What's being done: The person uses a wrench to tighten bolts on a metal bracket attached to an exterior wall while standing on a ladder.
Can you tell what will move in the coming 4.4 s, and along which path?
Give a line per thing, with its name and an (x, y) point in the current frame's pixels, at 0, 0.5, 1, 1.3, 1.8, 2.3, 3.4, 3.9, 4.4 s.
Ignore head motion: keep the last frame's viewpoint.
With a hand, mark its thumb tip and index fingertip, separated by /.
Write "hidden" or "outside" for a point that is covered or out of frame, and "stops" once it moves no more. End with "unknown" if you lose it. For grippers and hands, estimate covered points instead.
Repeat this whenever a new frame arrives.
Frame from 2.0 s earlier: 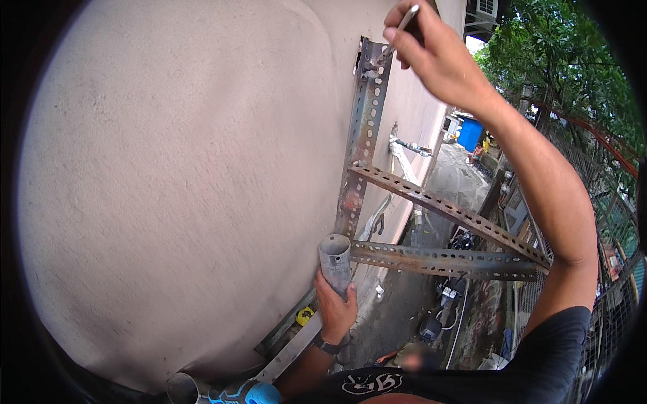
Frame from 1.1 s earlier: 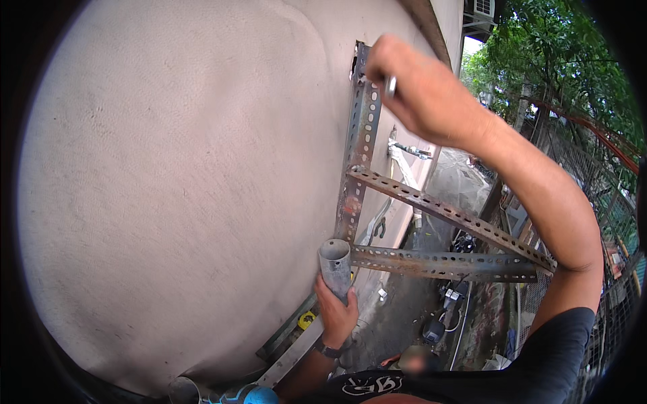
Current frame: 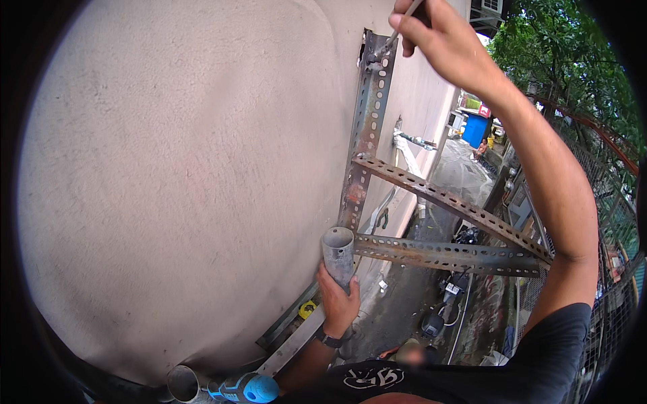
silver combination wrench: (398, 28) (387, 13) (372, 82) (390, 68) (389, 26) (381, 39) (381, 25) (381, 21) (369, 79)
left hand: (354, 279)/(322, 262) (353, 279)/(321, 261) (354, 279)/(321, 261) (353, 279)/(320, 262) (382, 327)/(382, 313) (290, 341)/(302, 333) (264, 335)/(275, 353) (270, 332)/(278, 351) (269, 329)/(277, 350)
right hand: (395, 21)/(398, 13) (381, 3)/outside (359, 111)/(352, 105) (381, 71)/(378, 62) (390, 5)/(390, 1) (387, 4)/(389, 3) (375, 9)/(376, 6) (376, 0)/outside (356, 114)/(351, 111)

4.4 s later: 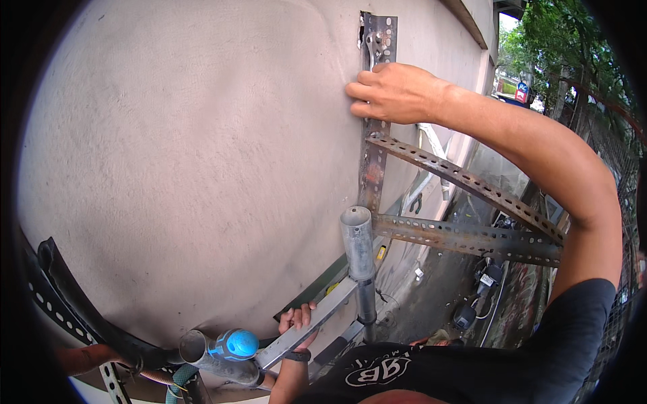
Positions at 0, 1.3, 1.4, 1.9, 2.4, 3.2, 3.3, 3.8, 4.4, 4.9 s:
silver combination wrench: (372, 61) (370, 82) (379, 15) (380, 10) (363, 81) (341, 45) (373, 59) (388, 7) (374, 59) (387, 11)
right hand: (363, 95)/(358, 93) (370, 74)/(362, 68) (373, 21)/(375, 15) outside (363, 82)/(362, 75) (356, 61)/(353, 55) (367, 94)/(361, 89) outside (366, 93)/(361, 91) outside

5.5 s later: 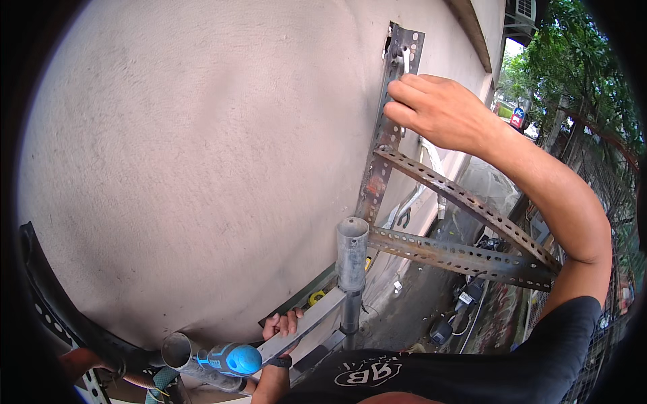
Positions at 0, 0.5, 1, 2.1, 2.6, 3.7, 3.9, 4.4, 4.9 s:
silver combination wrench: (406, 71) (419, 21) (407, 27) (391, 22) (422, 50) (398, 76) (395, 59) (417, 19) (391, 57)
right hand: (405, 113)/(402, 110) outside (404, 4)/(405, 4) (394, 53)/(393, 50) (414, 56)/(411, 48) (396, 110)/(392, 108) (406, 108)/(399, 107) outside (393, 89)/(390, 88)

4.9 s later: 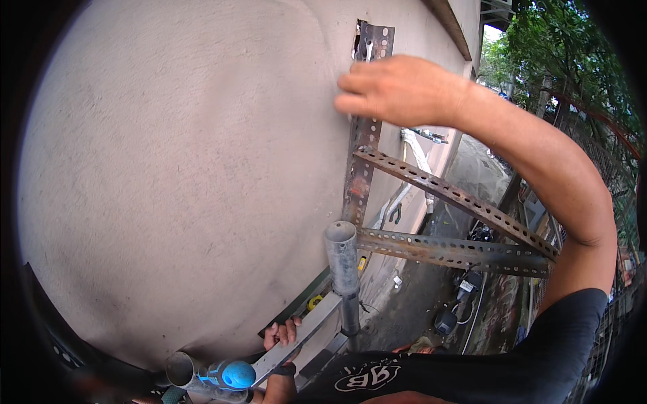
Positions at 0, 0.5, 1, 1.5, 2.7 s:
silver combination wrench: (369, 57) (395, 18) (381, 73) (395, 24) (392, 23)
right hand: (374, 90)/(370, 88) outside (373, 104)/(370, 102) outside (395, 1)/outside

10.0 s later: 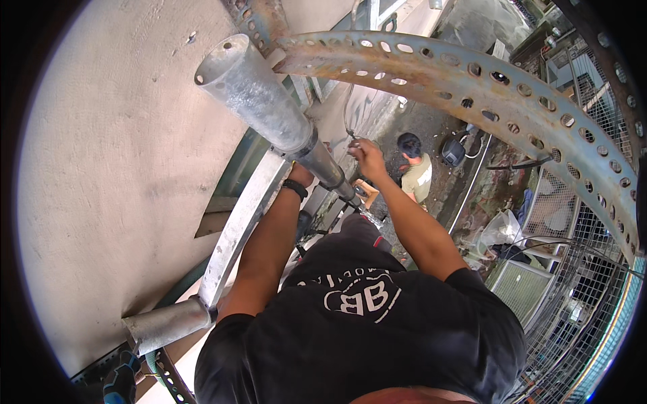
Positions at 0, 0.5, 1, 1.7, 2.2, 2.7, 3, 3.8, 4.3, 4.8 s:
silver combination wrench: (354, 144) (329, 143) (325, 136) (317, 123) hidden hidden hidden hidden hidden hidden
dark-handled adjustable wrench: hidden hidden hidden hidden (389, 183) (377, 161) (322, 117) (314, 117) (319, 105) (321, 96)
left hand: (323, 149)/(325, 144) (324, 144)/(320, 148) (309, 142)/(319, 145) (315, 141)/(326, 140) (317, 148)/(322, 149) (318, 147)/(323, 148) (314, 148)/(326, 147) (313, 151)/(324, 155) (314, 150)/(326, 152) (310, 146)/(323, 148)
right hand: (353, 149)/(352, 145) (325, 148)/(328, 149) (349, 162)/(356, 150) (396, 197)/(408, 179) (389, 187)/(395, 177) (372, 167)/(377, 166) (323, 118)/(325, 120) (315, 103)/(314, 104) (317, 99)/(316, 100) (319, 96)/(316, 99)

